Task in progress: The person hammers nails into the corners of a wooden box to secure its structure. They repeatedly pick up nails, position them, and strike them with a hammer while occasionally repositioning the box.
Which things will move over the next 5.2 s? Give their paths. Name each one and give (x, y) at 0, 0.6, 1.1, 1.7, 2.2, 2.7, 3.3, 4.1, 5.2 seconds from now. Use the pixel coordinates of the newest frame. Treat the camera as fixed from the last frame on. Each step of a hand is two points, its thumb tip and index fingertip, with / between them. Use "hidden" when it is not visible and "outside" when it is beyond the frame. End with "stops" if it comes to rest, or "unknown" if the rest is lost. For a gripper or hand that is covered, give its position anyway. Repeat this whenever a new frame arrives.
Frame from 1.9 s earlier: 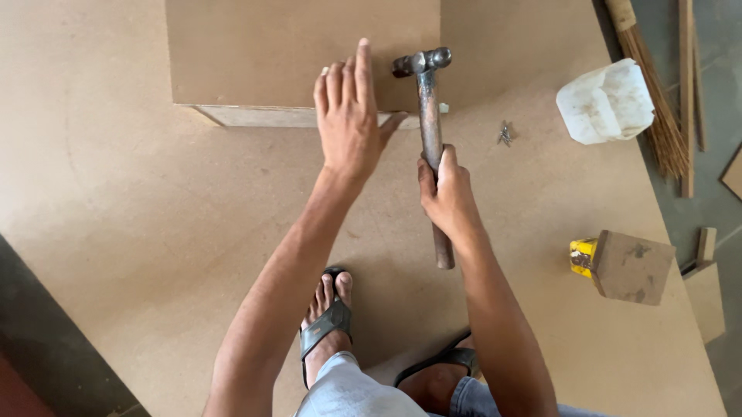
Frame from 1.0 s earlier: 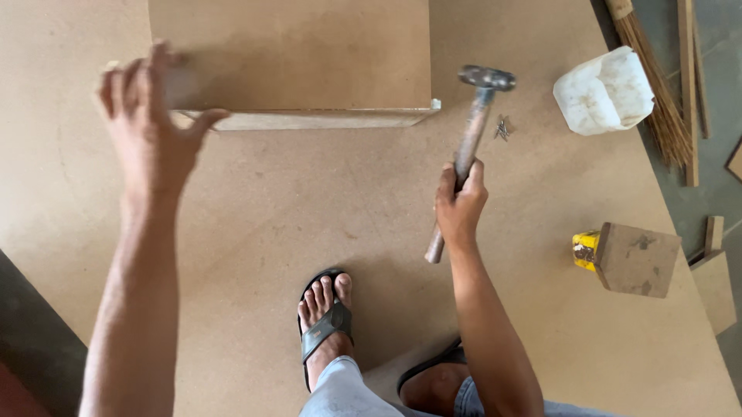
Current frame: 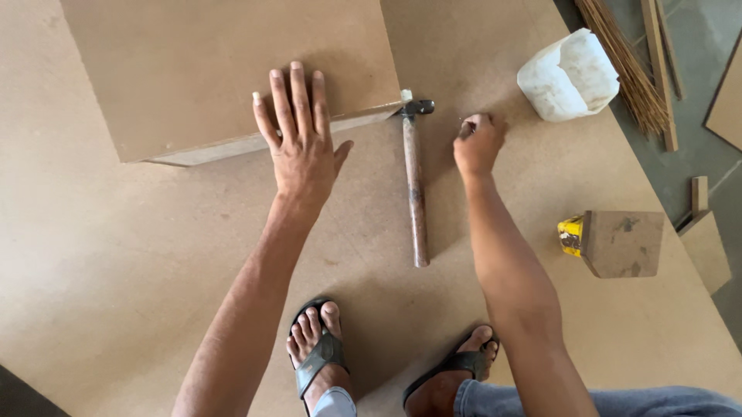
ball-peen hammer: (414, 171) (414, 171) (414, 171) (433, 164) (431, 140) (359, 152) (343, 157) (351, 153) (507, 168)
small nail: hidden (374, 182) (306, 167) (260, 123) (255, 122) (260, 118) (256, 122) hidden (382, 261)
left hand: (352, 147)/(314, 75) (368, 195)/(363, 178) (305, 170)/(307, 166) (256, 122)/(255, 122) (249, 122)/(250, 121) (257, 120)/(254, 119) (254, 125)/(252, 123) (238, 126)/(235, 123) (437, 133)/(453, 122)
right hand: (467, 122)/(468, 120) (385, 178)/(380, 163) (394, 176)/(403, 150) (419, 182)/(431, 172) (411, 176)/(419, 172) (372, 191)/(380, 186) (369, 193)/(382, 181) (371, 190)/(384, 185) (483, 189)/(481, 192)

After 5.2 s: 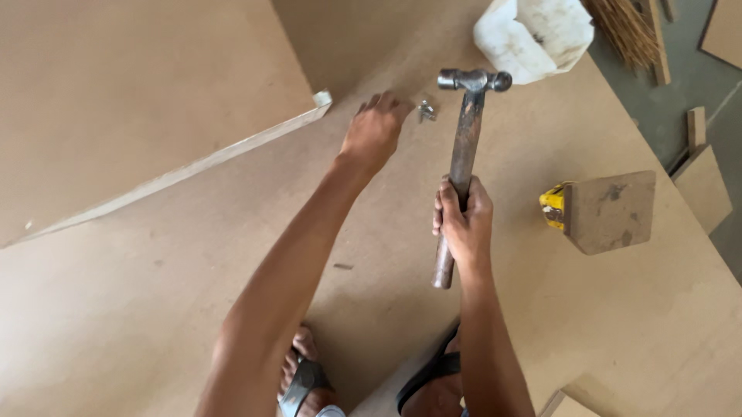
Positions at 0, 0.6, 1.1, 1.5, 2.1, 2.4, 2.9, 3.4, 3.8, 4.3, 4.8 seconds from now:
ball-peen hammer: (463, 162) (474, 167) (359, 187) (343, 191) (318, 203) (304, 205) (251, 195) (252, 185) (254, 195) (272, 199) (264, 211)
left hand: (393, 123)/(408, 109) (413, 150)/(412, 134) (180, 161)/(177, 156) (165, 165)/(162, 161) (164, 161)/(164, 157) (165, 161)/(162, 157) (169, 166)/(159, 158) (164, 168)/(154, 159) (189, 215)/(189, 200) stops
right hand: (443, 185)/(442, 187) (449, 192)/(449, 193) (347, 220)/(350, 215) (333, 224)/(337, 220) (315, 239)/(324, 234) (303, 241)/(313, 234) (279, 232)/(294, 213) (277, 230)/(294, 214) (279, 230)/(291, 213) (280, 244)/(292, 225) (280, 248)/(290, 230)

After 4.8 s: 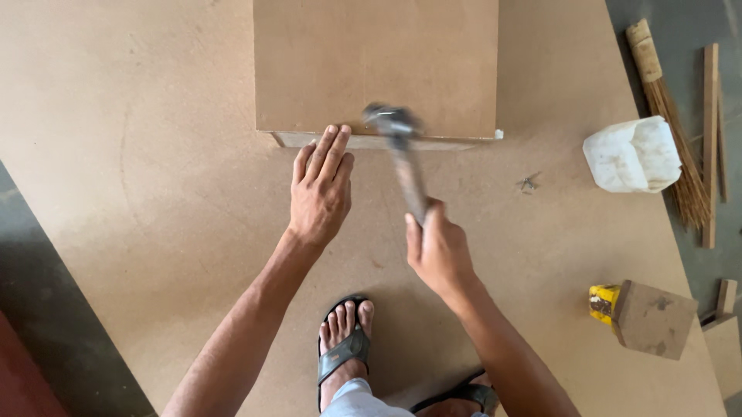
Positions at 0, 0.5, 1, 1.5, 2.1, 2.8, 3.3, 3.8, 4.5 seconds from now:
ball-peen hammer: (410, 185) (411, 179) (403, 178) (414, 173) (395, 208) (415, 226) (423, 228) (412, 228) (421, 229)
wooden box: (376, 70) (376, 70) (376, 70) (376, 70) (376, 70) (376, 70) (376, 70) (376, 70) (427, 27)
left hand: (341, 169)/(346, 157) (339, 168)/(345, 156) (339, 169)/(345, 157) (338, 166)/(343, 155) (318, 144)/(317, 122) (321, 147)/(347, 111) (491, 142)/(505, 106) (413, 141)/(416, 104) (371, 182)/(357, 164)
right hand: (411, 218)/(426, 207) (412, 216)/(426, 203) (408, 214)/(422, 201) (411, 212)/(425, 199) (403, 230)/(417, 216) (417, 237)/(431, 213) (414, 232)/(431, 208) (414, 230)/(430, 209) (509, 118)/(512, 111)

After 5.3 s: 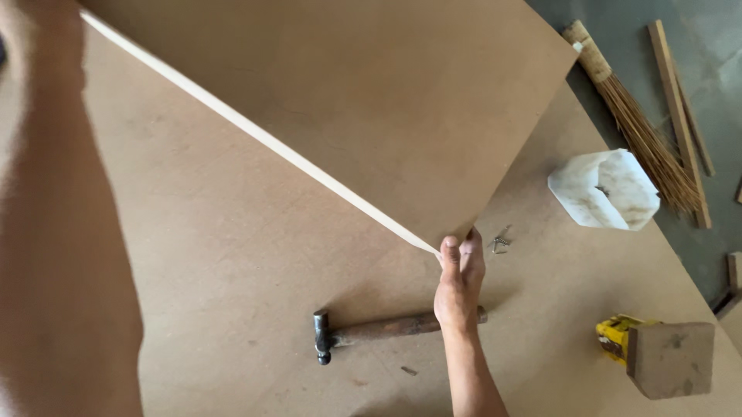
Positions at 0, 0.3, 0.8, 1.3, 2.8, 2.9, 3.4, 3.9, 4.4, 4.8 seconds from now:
ball-peen hammer: (392, 328) (392, 328) (392, 328) (392, 328) (392, 328) (392, 328) (430, 312) (577, 293) (549, 300) (563, 298)
wooden box: (359, 93) (339, 94) (303, 182) (273, 212) stops
small nail: hidden hidden hidden hidden (401, 365) (406, 356) (461, 262) (449, 251) (459, 260) (457, 261)
right hand: (453, 242)/(459, 218) (476, 233)/(479, 212) (533, 219)/(523, 209) (535, 236)/(538, 223) (447, 265)/(508, 235) (439, 287)/(479, 255) (441, 334)/(447, 322) (575, 333)/(569, 325) (566, 354)/(573, 338) (578, 358)/(581, 345)

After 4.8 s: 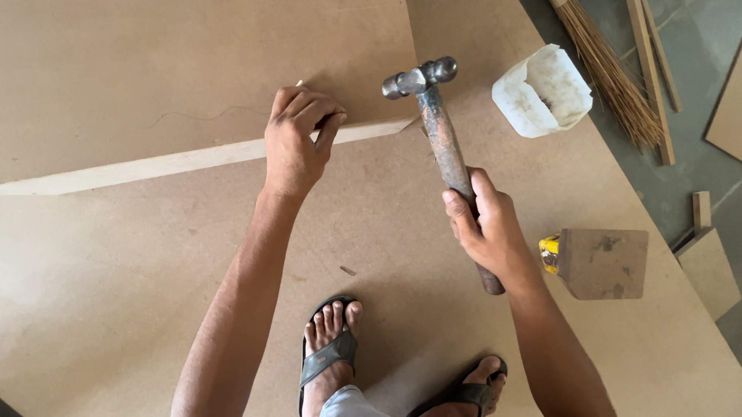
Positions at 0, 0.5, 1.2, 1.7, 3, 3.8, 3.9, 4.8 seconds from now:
ball-peen hammer: (451, 162) (458, 158) (424, 155) (418, 154) (417, 165) (403, 166) (418, 167) (398, 169)
left hand: (342, 114)/(337, 114) (344, 114)/(338, 113) (344, 119)/(338, 116) (343, 120)/(337, 114) (327, 175)/(328, 166) (323, 170)/(325, 163) stops
right hand: (446, 194)/(453, 187) (452, 191)/(456, 185) (434, 200)/(445, 178) (424, 198)/(438, 174) (417, 206)/(433, 190) (408, 203)/(422, 184) (409, 203)/(424, 183) (398, 207)/(412, 190)

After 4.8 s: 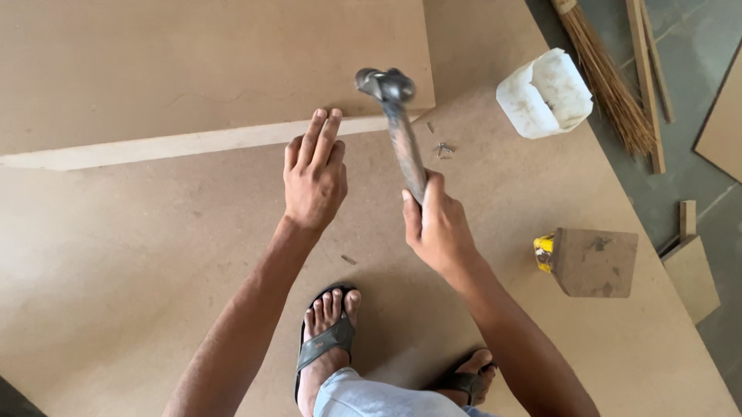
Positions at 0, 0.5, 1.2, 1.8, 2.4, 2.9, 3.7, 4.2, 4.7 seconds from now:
ball-peen hammer: (407, 156) (399, 153) (398, 156) (406, 153) (412, 151) (413, 152) (490, 171) (492, 205) (522, 206)
wooden box: (211, 70) (211, 70) (211, 70) (211, 70) (211, 70) (211, 70) hidden hidden (313, 81)
left hand: (331, 159)/(334, 151) (331, 154)/(334, 147) (329, 152)/(333, 146) (348, 143)/(336, 116) (347, 119)/(323, 72) (318, 126)/(325, 86) unknown
right hand: (404, 195)/(418, 179) (401, 192)/(416, 177) (406, 190)/(419, 176) (405, 179)/(420, 170) (406, 179)/(419, 171) (408, 179)/(420, 170) (467, 191)/(468, 195) (476, 221)/(475, 220) (506, 221)/(505, 220)

